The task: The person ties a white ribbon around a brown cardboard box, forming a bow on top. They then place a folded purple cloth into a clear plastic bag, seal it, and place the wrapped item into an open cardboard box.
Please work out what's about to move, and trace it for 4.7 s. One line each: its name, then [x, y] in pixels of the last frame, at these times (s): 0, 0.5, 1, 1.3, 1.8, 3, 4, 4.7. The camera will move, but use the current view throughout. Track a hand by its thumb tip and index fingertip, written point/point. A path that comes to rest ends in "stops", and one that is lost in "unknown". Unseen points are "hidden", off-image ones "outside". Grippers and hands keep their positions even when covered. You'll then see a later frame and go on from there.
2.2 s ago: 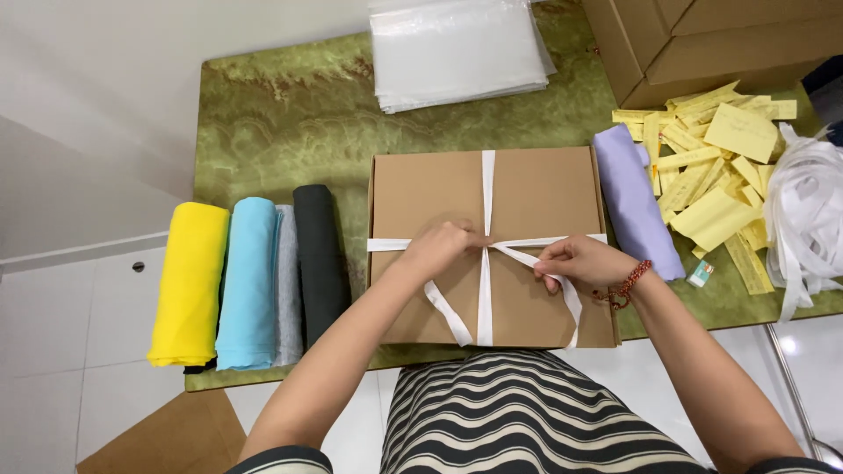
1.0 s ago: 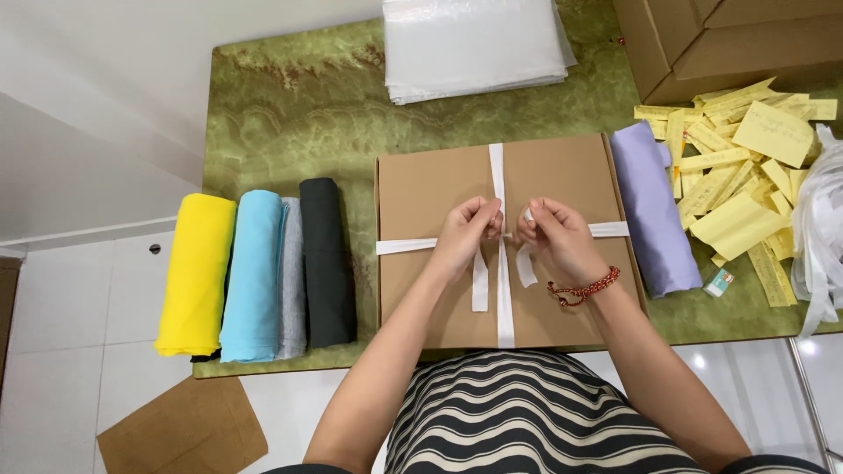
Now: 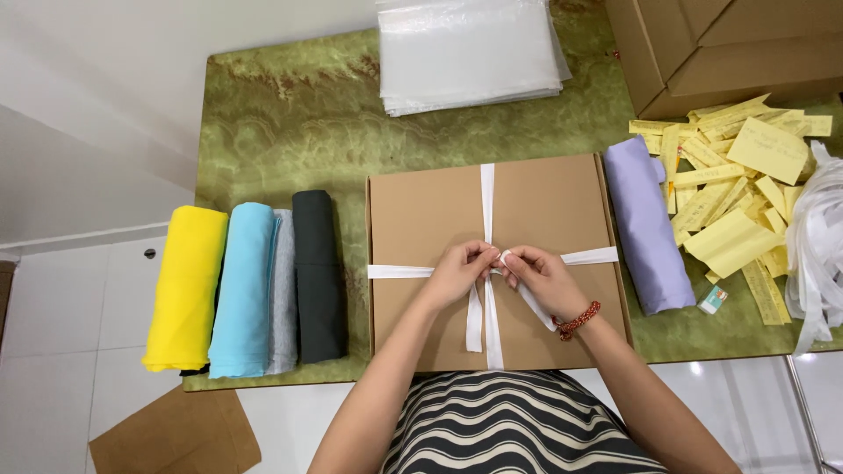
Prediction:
left hand: [497, 249]/[499, 263] [499, 258]/[504, 251] [497, 265]/[508, 251] [498, 268]/[507, 250] [506, 263]/[509, 248] [507, 264]/[503, 246] [497, 263]/[498, 244] [503, 255]/[503, 247]
right hand: [505, 255]/[499, 265] [505, 257]/[497, 258] [501, 264]/[490, 256] [503, 265]/[487, 256] [503, 264]/[487, 254] [500, 266]/[493, 253] [499, 264]/[503, 251] [498, 266]/[508, 249]

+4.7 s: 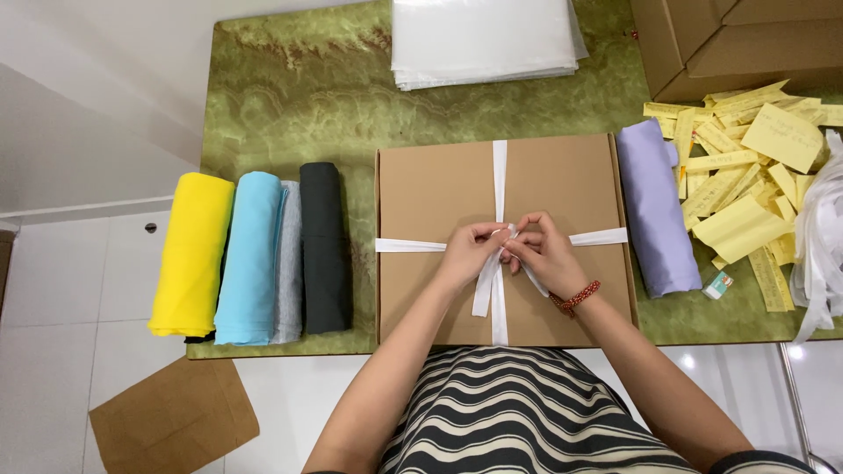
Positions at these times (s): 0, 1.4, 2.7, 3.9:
left hand: [512, 232]/[512, 225] [511, 250]/[510, 253] [496, 260]/[502, 253] [482, 229]/[491, 216]
right hand: [507, 243]/[517, 226] [531, 240]/[522, 236] [544, 211]/[544, 208] [561, 251]/[560, 234]

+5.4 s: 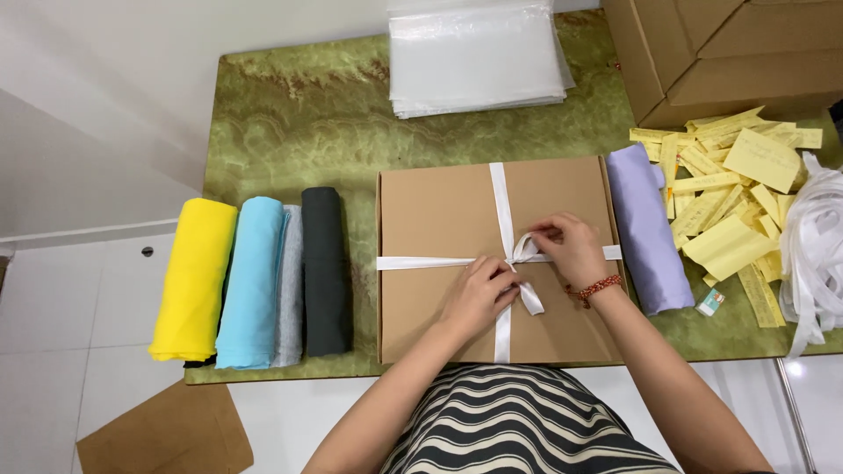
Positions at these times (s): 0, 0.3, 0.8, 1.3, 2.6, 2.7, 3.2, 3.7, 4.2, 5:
white ribbon: [511, 263] [509, 264] [500, 262] [502, 263] [509, 263] [510, 261] [510, 260] [511, 261] [512, 263] [504, 242]
left hand: [515, 291]/[517, 282] [476, 283]/[469, 265] [487, 256]/[478, 251] [489, 278]/[485, 277] [496, 253]/[477, 247] [494, 253]/[483, 248] [486, 258]/[482, 259] [475, 251]/[475, 255] [404, 243]/[401, 242] [374, 240]/[367, 252]
right hand: [533, 238]/[532, 228] [531, 249]/[526, 239] [505, 265]/[502, 256] [507, 261]/[506, 256] [529, 265]/[543, 256] [531, 264]/[538, 258] [550, 256]/[551, 249] [551, 256]/[553, 248] [577, 240]/[575, 224] [595, 264]/[610, 261]

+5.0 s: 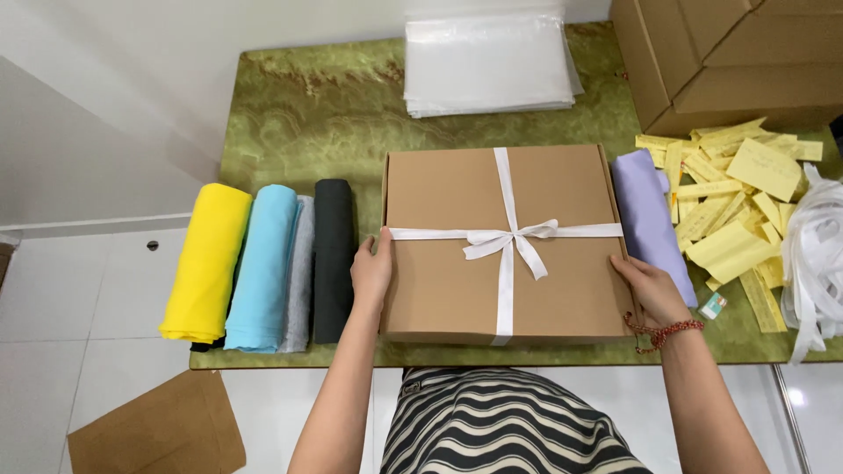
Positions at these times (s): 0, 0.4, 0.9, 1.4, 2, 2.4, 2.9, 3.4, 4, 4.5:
brown cardboard gift box: [507, 242] [482, 210] [294, 64] [242, 72] [266, 83] [270, 83] [266, 91] stops
white ribbon: [512, 236] [486, 191] [284, 43] [232, 55] [264, 74] [267, 74] stops
left hand: [387, 228]/[378, 242] [341, 194]/[361, 200] [88, 112]/[123, 123] [97, 97]/[111, 119] [156, 113]/[156, 128] [181, 129]/[145, 130] [271, 126]/[268, 111] [423, 184]/[427, 182] [424, 127]/[424, 125] [451, 112]/[438, 93]
right hand: [602, 258]/[616, 259] [598, 227]/[595, 222] [404, 83]/[411, 74] [307, 67]/[330, 60] [321, 76]/[335, 67] [318, 86]/[340, 95] [451, 188]/[462, 164] [549, 182]/[556, 163] [586, 104]/[586, 105] [580, 64]/[577, 65]

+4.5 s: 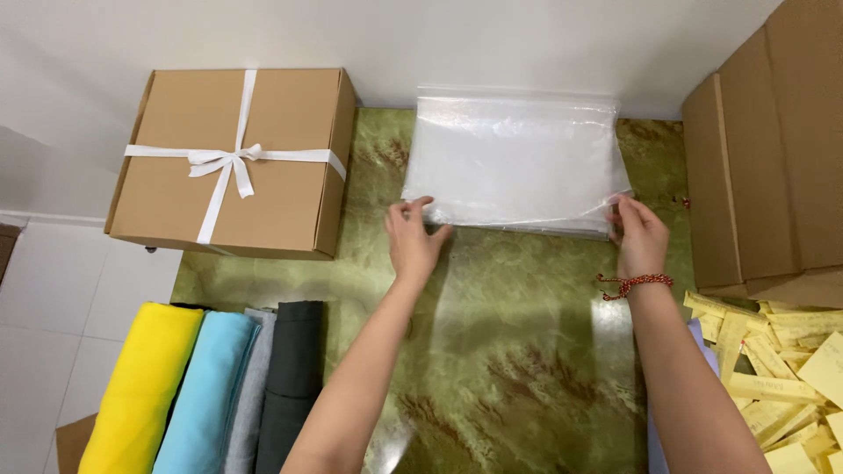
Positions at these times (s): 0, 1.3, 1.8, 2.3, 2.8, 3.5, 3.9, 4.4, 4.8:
clear plastic bag: [511, 165] [518, 163] [514, 208] [479, 312] [487, 320] [480, 335] [484, 337] [481, 339] [476, 324]
left hand: [447, 232]/[434, 205] [456, 198]/[458, 196] [438, 192]/[439, 192] [423, 216]/[414, 181] [420, 409]/[417, 368] [382, 464]/[382, 429] [382, 453]/[387, 423] [381, 461]/[386, 431] [382, 454]/[387, 425]
right hand: [622, 199]/[619, 196] [567, 220]/[573, 203] [593, 279]/[579, 277] [593, 409]/[576, 410] [581, 436]/[565, 420] [411, 438]/[411, 419] [397, 429]/[404, 425] [421, 438]/[423, 430] [501, 426]/[505, 414]

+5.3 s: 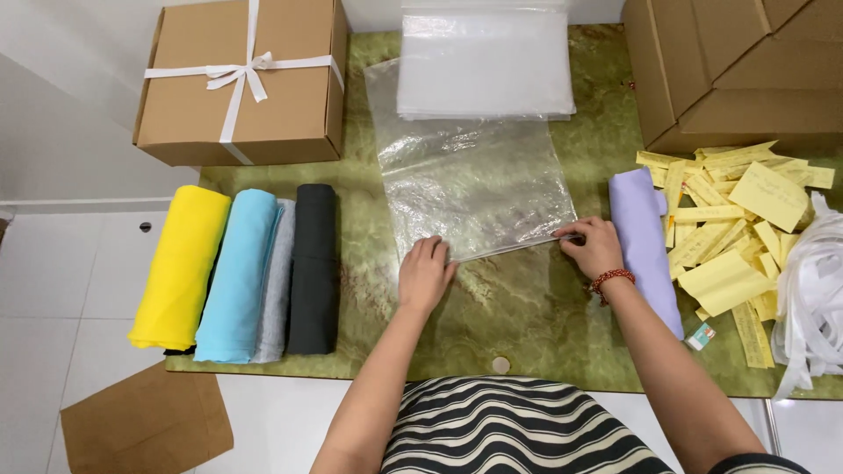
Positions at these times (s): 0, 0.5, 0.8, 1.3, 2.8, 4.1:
clear plastic bag: [473, 171] [472, 169] [477, 171] [465, 189] [495, 190] [490, 195]
rolled purple cloth: [644, 253] [644, 253] [644, 253] [644, 253] [617, 246] [592, 262]
left hand: [454, 264]/[445, 246] [451, 250]/[450, 247] [449, 230]/[449, 229] [424, 225]/[425, 222] [484, 252]/[477, 235] [488, 248]/[493, 233]
right hand: [561, 242]/[558, 232] [554, 241]/[554, 230] [474, 249]/[480, 228] [448, 208]/[469, 176] [618, 270]/[649, 259] [584, 275]/[623, 273]

